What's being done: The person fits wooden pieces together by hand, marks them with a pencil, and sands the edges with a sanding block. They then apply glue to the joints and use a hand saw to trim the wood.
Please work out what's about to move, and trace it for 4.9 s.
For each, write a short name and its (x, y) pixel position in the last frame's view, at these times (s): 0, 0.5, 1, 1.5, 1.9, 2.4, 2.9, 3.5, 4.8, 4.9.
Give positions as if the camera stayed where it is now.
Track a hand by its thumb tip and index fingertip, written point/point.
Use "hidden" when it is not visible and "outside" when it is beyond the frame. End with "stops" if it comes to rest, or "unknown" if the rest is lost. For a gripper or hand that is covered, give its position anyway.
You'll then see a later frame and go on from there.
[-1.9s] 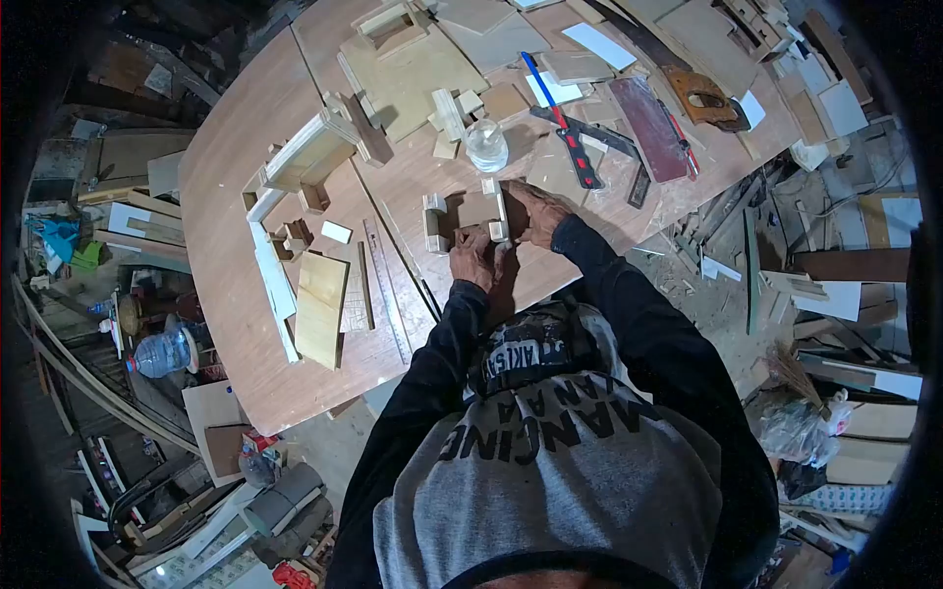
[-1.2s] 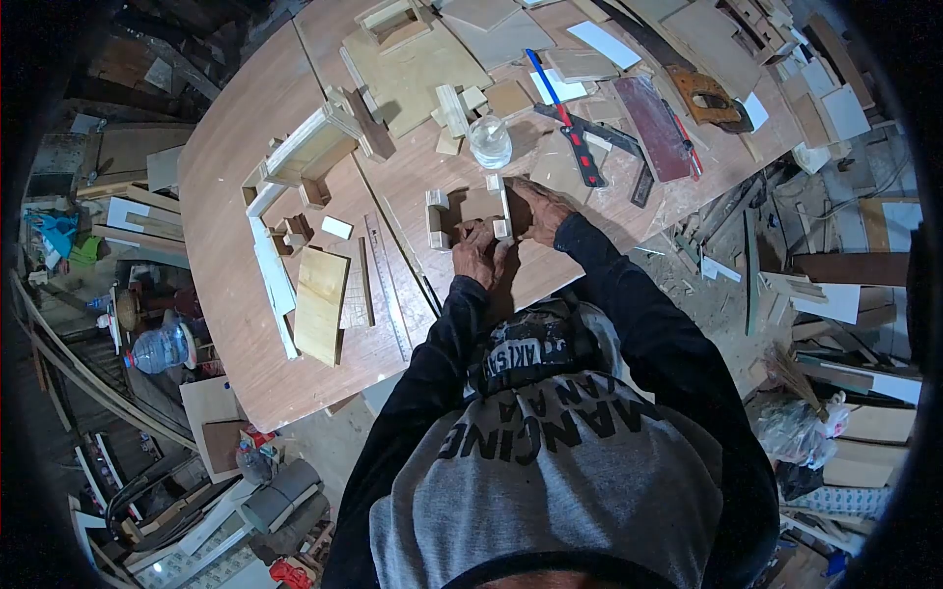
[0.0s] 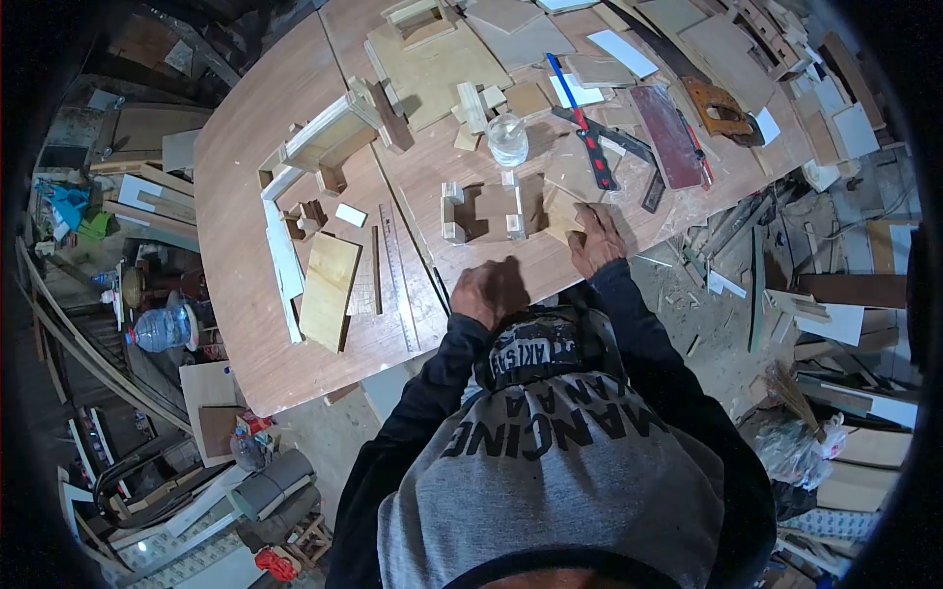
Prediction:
left hand: (500, 293)/(496, 266) (460, 257)/(432, 236) (455, 254)/(431, 234) (449, 251)/(440, 243) (448, 250)/(440, 243) (447, 250)/(440, 241) (449, 249)/(446, 240) (451, 252)/(450, 241) (451, 258)/(452, 244) (451, 260)/(450, 243)
right hand: (576, 233)/(579, 204) (561, 251)/(562, 226) (575, 249)/(578, 227) (544, 261)/(543, 248) (490, 272)/(490, 259) (473, 264)/(467, 236) (458, 244)/(457, 220) (465, 238)/(461, 219) (481, 278)/(481, 244) (501, 277)/(501, 245)

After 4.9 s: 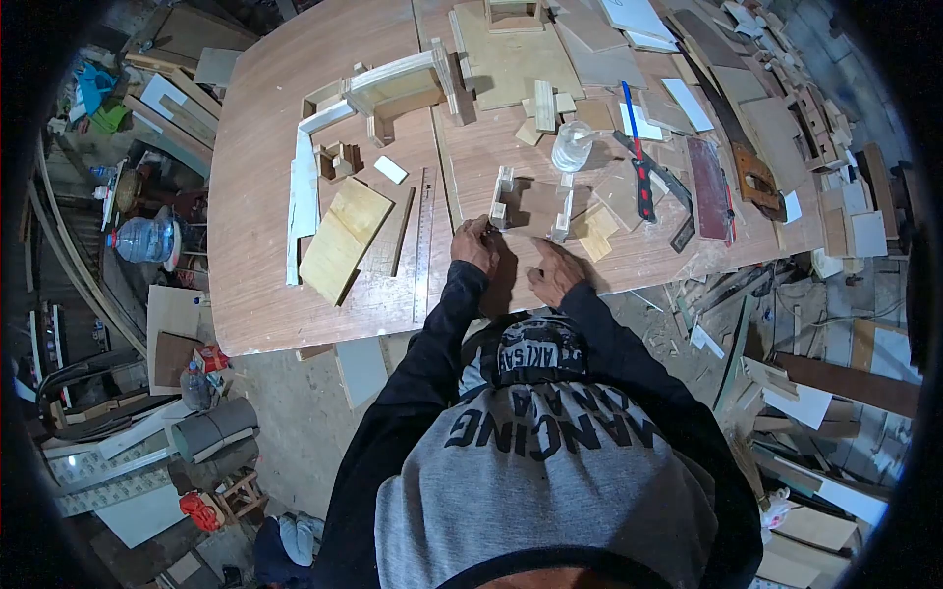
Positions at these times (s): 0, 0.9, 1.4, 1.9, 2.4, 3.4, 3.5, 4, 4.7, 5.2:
large plywood panel with one white face: (345, 240) (345, 240) (345, 240) (351, 231) (350, 233) (329, 243) (374, 229) (407, 186) (476, 199) (600, 204)
left hand: (485, 242)/(489, 225) (349, 208)/(327, 201) (245, 183)/(227, 169) (349, 250)/(314, 218) (342, 242)/(306, 211) (300, 226)/(319, 216) (345, 220)/(355, 222) (426, 242)/(385, 194) (444, 222)/(425, 196) (609, 227)/(597, 208)
right hand: (533, 271)/(540, 241) (582, 277)/(576, 280) (564, 284)/(570, 283) (599, 277)/(594, 277) (605, 264)/(599, 255) (497, 256)/(491, 246) (458, 276)/(454, 243) (501, 239)/(490, 209) (564, 225)/(565, 200) (679, 232)/(661, 227)

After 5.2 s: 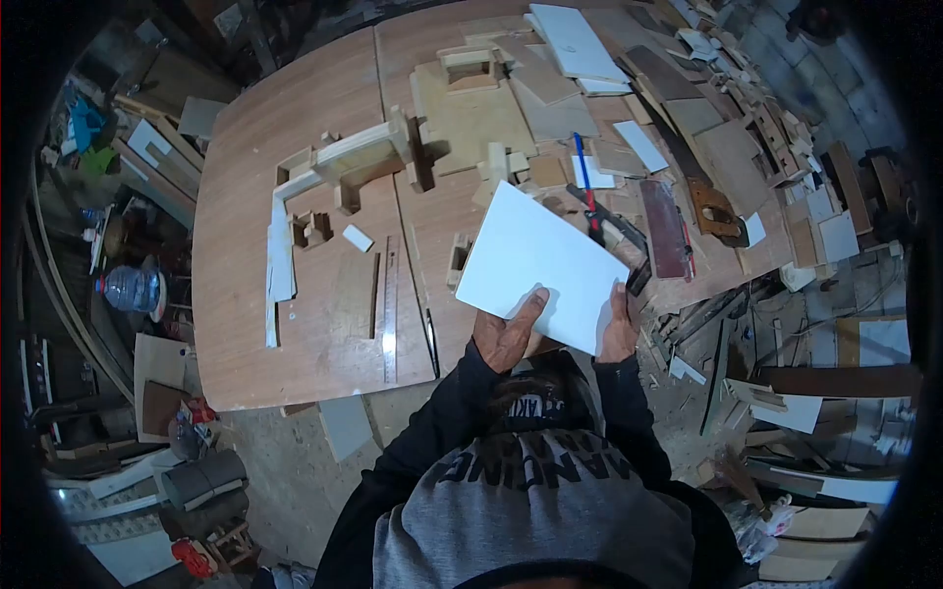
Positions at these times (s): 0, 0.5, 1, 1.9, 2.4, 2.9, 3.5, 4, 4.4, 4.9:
large plywood panel with one white face: (542, 268) (612, 213) (592, 187) (591, 166) stops
small plywood panel with one white face: (639, 147) (639, 147) (639, 147) (654, 135) (648, 155) (623, 192) (595, 205) (509, 221) (485, 310) (480, 315)
left hand: (543, 294)/(534, 276) (627, 237)/(626, 227) (589, 195)/(573, 177) (582, 168)/(574, 160) (589, 193)/(570, 184) (620, 182)/(598, 145) (586, 198)/(563, 156) (421, 224)/(410, 199) (435, 305)/(440, 283) (431, 326)/(438, 310)
right hand: (623, 284)/(609, 279) (663, 255)/(648, 253) (682, 192)/(686, 183) (671, 152)/(673, 145) (676, 175)/(672, 168) (653, 204)/(650, 186) (627, 226)/(616, 212) (543, 253)/(542, 237) (525, 323)/(528, 313) (524, 331)/(526, 320)

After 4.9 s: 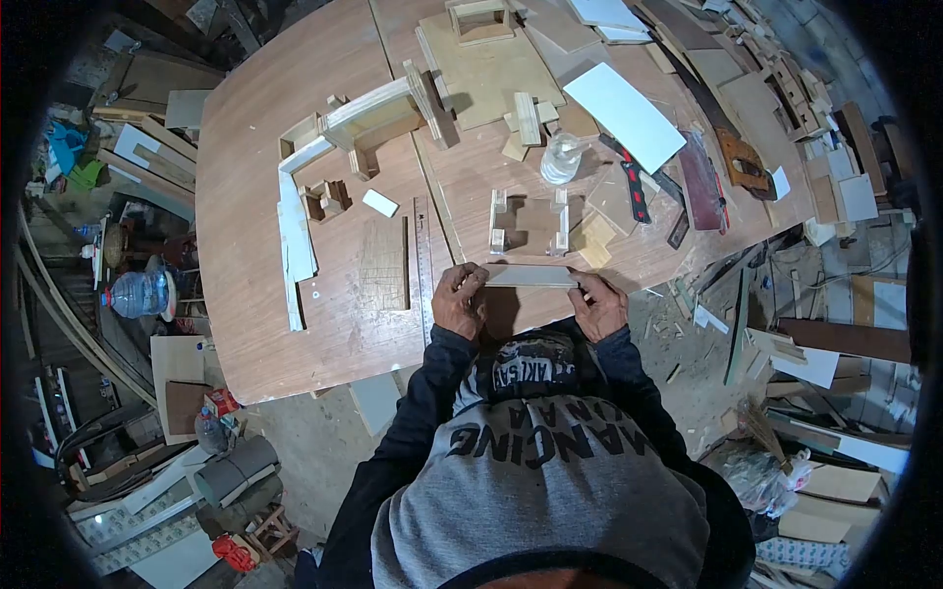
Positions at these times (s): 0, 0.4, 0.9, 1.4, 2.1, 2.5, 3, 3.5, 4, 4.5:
small plywood panel with one white face: (528, 275) (525, 266) (524, 257) (522, 251) stops
left hand: (477, 291)/(486, 274) (476, 285)/(479, 265) (476, 272)/(478, 256) (477, 255)/(475, 244) (484, 255)/(480, 241) (483, 254)/(480, 242) (482, 255)/(480, 243) (484, 256)/(480, 242) (489, 258)/(476, 233) (487, 260)/(477, 233)
right hand: (575, 290)/(577, 278) (573, 286)/(575, 273) (570, 270)/(578, 259) (572, 265)/(577, 257) (573, 272)/(571, 260) (569, 276)/(570, 262) (582, 273)/(581, 246) (574, 277)/(568, 248) (574, 277)/(566, 246) (575, 275)/(580, 242)

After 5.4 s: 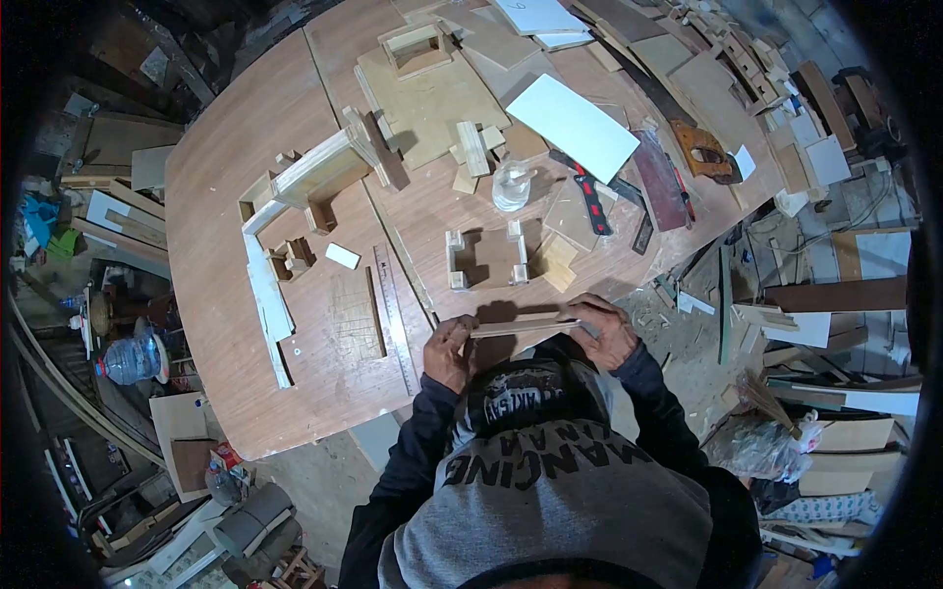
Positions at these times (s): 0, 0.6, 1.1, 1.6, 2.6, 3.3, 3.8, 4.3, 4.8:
small wooden assembly with two upright sides: (488, 256) (488, 256) (488, 256) (488, 256) (459, 234) stops
small plywood panel with one white face: (523, 325) (647, 172) (637, 146) stops
left hand: (472, 337)/(475, 326) (622, 261)/(614, 241) (574, 303)/(563, 292) (505, 295)/(472, 295) (428, 274)/(410, 264) (428, 281)/(413, 270) (426, 269)/(418, 265) (423, 249)/(404, 241) (423, 249)/(405, 236)
right hand: (578, 334)/(570, 315) (663, 197)/(664, 195) (658, 168)/(671, 157) (563, 235)/(550, 218) (528, 266)/(508, 229) (515, 240)/(494, 208) (523, 236)/(509, 227) (495, 222)/(478, 205) (487, 215)/(470, 192)

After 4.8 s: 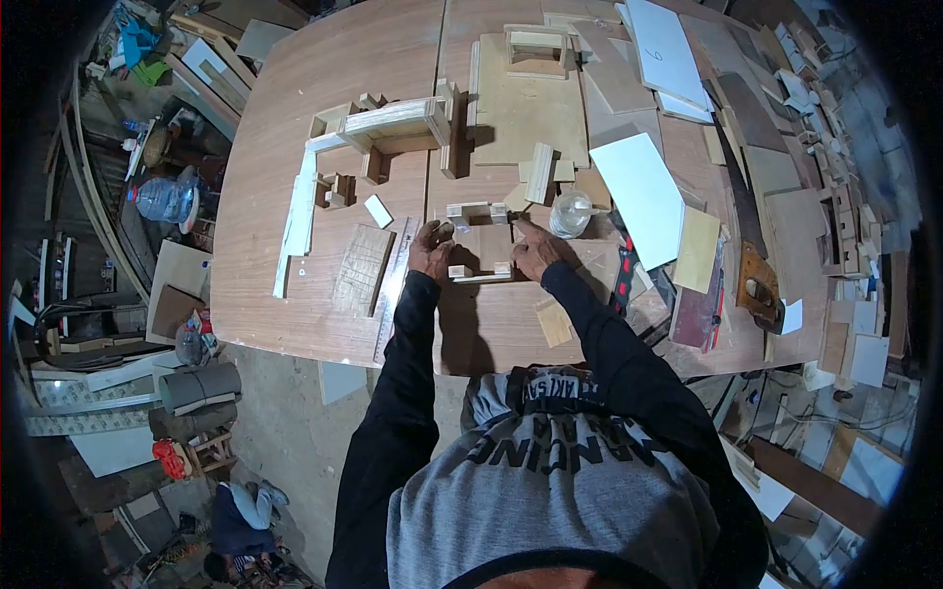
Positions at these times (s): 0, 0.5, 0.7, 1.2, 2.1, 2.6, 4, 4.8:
left hand: (449, 243)/(440, 223) (449, 245)/(446, 223) (447, 244)/(444, 222) (444, 244)/(445, 222) (446, 242)/(444, 222) (444, 245)/(439, 226) (433, 294)/(429, 275) (428, 277)/(421, 251)
right hand: (518, 244)/(514, 214) (516, 242)/(517, 216) (516, 245)/(518, 217) (519, 243)/(515, 215) (520, 243)/(516, 212) (520, 243)/(516, 217) (522, 246)/(520, 229) (519, 247)/(518, 235)

